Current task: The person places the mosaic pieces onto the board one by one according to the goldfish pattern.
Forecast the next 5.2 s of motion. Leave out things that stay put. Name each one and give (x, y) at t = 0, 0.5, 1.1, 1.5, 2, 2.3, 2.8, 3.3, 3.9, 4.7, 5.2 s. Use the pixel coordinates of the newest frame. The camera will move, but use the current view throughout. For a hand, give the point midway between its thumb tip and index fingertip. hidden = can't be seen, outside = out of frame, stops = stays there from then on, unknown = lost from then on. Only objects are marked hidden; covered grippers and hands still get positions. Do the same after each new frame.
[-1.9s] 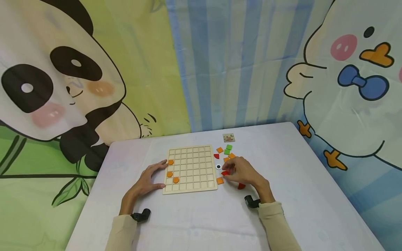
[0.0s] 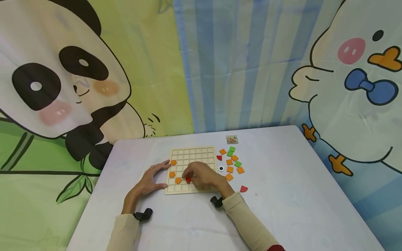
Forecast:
black and white eye piece: (221, 168) (221, 168) (221, 168) (221, 168) (221, 168) (221, 168) (221, 168) (221, 168) (215, 167) (196, 171) (191, 172)
right hand: (186, 179) (184, 182) (182, 181) (183, 181) (186, 179) (196, 173) (215, 169) (218, 170) (212, 169) (193, 172) (188, 173)

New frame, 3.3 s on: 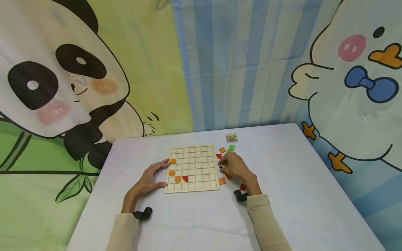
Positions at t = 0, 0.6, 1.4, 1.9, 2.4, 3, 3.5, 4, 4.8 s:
black and white eye piece: (221, 167) (214, 166) (196, 170) (190, 171) (187, 171) stops
right hand: (218, 169) (211, 168) (193, 170) (188, 172) (184, 172) (183, 171) (182, 172) (194, 167) (223, 171)

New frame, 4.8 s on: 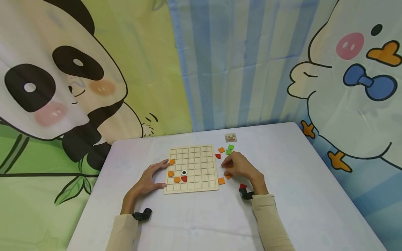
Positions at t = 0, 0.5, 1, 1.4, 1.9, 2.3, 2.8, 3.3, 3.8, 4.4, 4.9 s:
orange square mosaic piece: (228, 176) (228, 176) (227, 174) (223, 171) (216, 170) (211, 169) (204, 168) (198, 166) (192, 165) (186, 166) (185, 166)
right hand: (222, 171) (227, 176) (226, 176) (221, 173) (215, 172) (209, 171) (202, 169) (196, 168) (190, 165) (184, 167) (184, 166)

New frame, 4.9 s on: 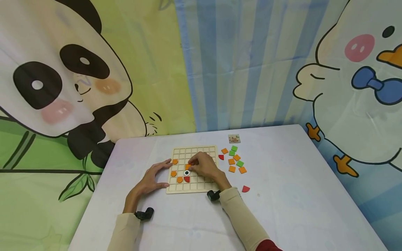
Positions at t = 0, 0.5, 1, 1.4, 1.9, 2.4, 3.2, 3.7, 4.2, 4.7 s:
red quarter-circle mosaic piece: (221, 157) (221, 157) (221, 157) (221, 157) (222, 157) (223, 158) (220, 156) (203, 157) (192, 160) (190, 161)
right hand: (187, 166) (186, 166) (189, 163) (206, 157) (218, 157) (221, 160) (216, 158) (200, 159) (190, 158) (189, 156)

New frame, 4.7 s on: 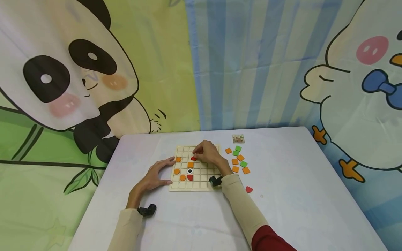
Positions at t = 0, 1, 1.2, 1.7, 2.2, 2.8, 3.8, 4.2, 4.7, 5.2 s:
right hand: (192, 155) (189, 158) (189, 158) (189, 157) (201, 152) (198, 154) (211, 153) (227, 150) stops

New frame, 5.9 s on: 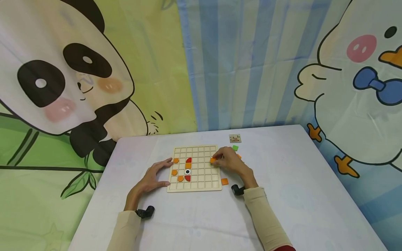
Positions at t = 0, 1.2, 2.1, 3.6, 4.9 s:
orange square mosaic piece: (213, 160) (196, 178) stops
orange square mosaic piece: (233, 169) (233, 169) (233, 169) (233, 168) (206, 170)
right hand: (211, 162) (194, 179) (193, 179) (231, 170) (204, 171)

